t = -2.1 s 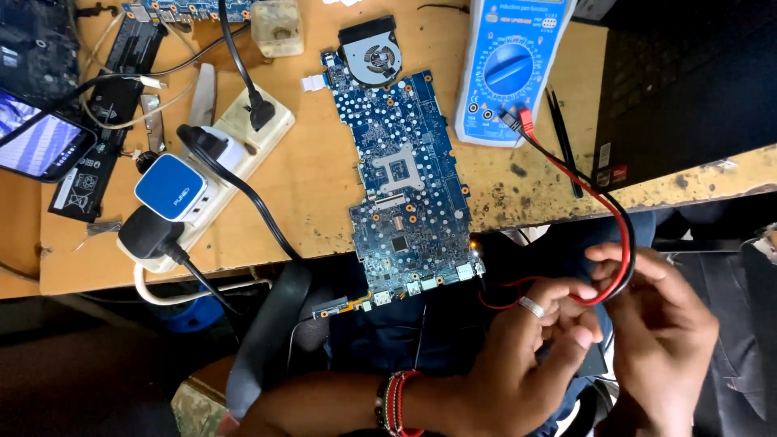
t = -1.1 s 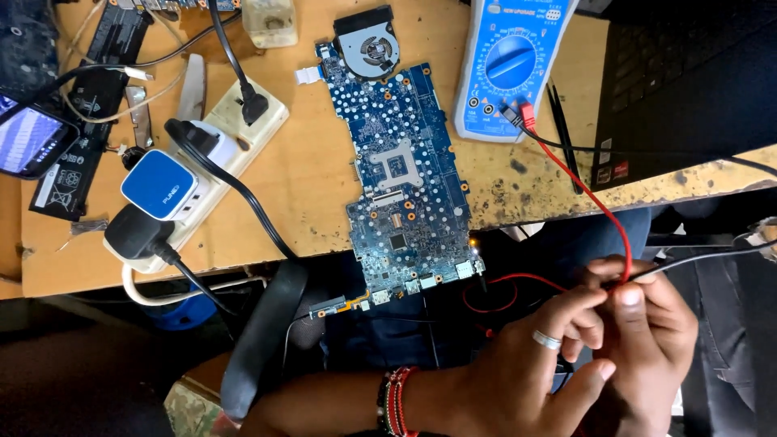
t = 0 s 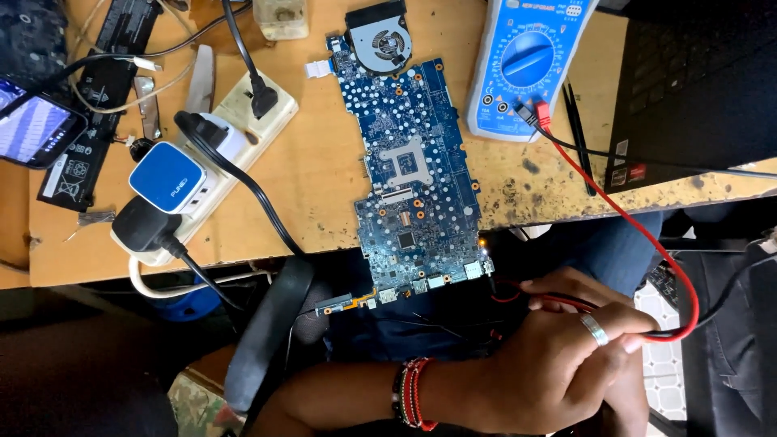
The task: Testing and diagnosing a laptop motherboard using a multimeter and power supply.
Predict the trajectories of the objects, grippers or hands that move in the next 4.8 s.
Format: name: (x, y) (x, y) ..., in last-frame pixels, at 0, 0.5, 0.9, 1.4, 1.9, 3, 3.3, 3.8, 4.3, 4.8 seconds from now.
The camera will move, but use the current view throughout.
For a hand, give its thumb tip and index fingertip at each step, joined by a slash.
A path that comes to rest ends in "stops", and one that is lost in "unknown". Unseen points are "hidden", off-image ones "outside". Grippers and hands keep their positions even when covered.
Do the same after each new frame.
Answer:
red and black multimeter test leads: (662, 330) (643, 288) (658, 336) (667, 336) (622, 315) (641, 311) (618, 296) (615, 284) (621, 282) (619, 279)
left hand: (626, 340)/(652, 329) (612, 364)/(610, 273) (583, 328)/(593, 297) (636, 381)/(661, 367) outside/(709, 406) (610, 433)/(637, 432) outside/(577, 396) (375, 121)/(423, 110) (390, 129)/(419, 122) (396, 138)/(416, 120)
right hand: (557, 310)/(535, 283) (609, 291)/(585, 278) (711, 364)/(703, 356) (578, 319)/(567, 274) (600, 301)/(574, 284) (775, 399)/(773, 412) (662, 315)/(633, 310) (660, 321)/(631, 310) (659, 319)/(631, 304) (662, 315)/(630, 299)

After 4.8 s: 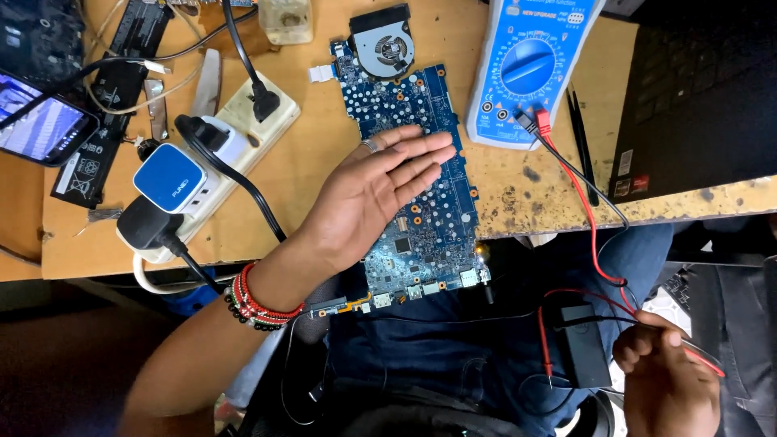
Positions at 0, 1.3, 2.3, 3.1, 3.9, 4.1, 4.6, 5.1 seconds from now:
red and black multimeter test leads: (628, 301) (616, 294) (623, 286) (607, 267) stops
left hand: (400, 149)/(422, 131) (402, 153)/(415, 135) (404, 155)/(408, 135) stops
right hand: (675, 337)/(641, 318) (661, 327)/(638, 300) (605, 373)/(611, 362) (400, 392)/(408, 398) (381, 383)/(389, 397) stops

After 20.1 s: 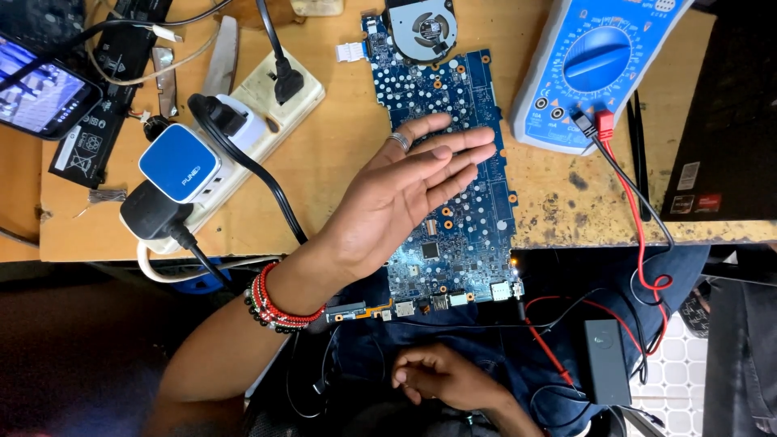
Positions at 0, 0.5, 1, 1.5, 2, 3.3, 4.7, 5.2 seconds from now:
left hand: (440, 156)/(449, 123) (441, 157)/(450, 123) (440, 158)/(449, 123) (439, 157)/(448, 124) (439, 158)/(448, 123) (452, 137)/(468, 94) stops

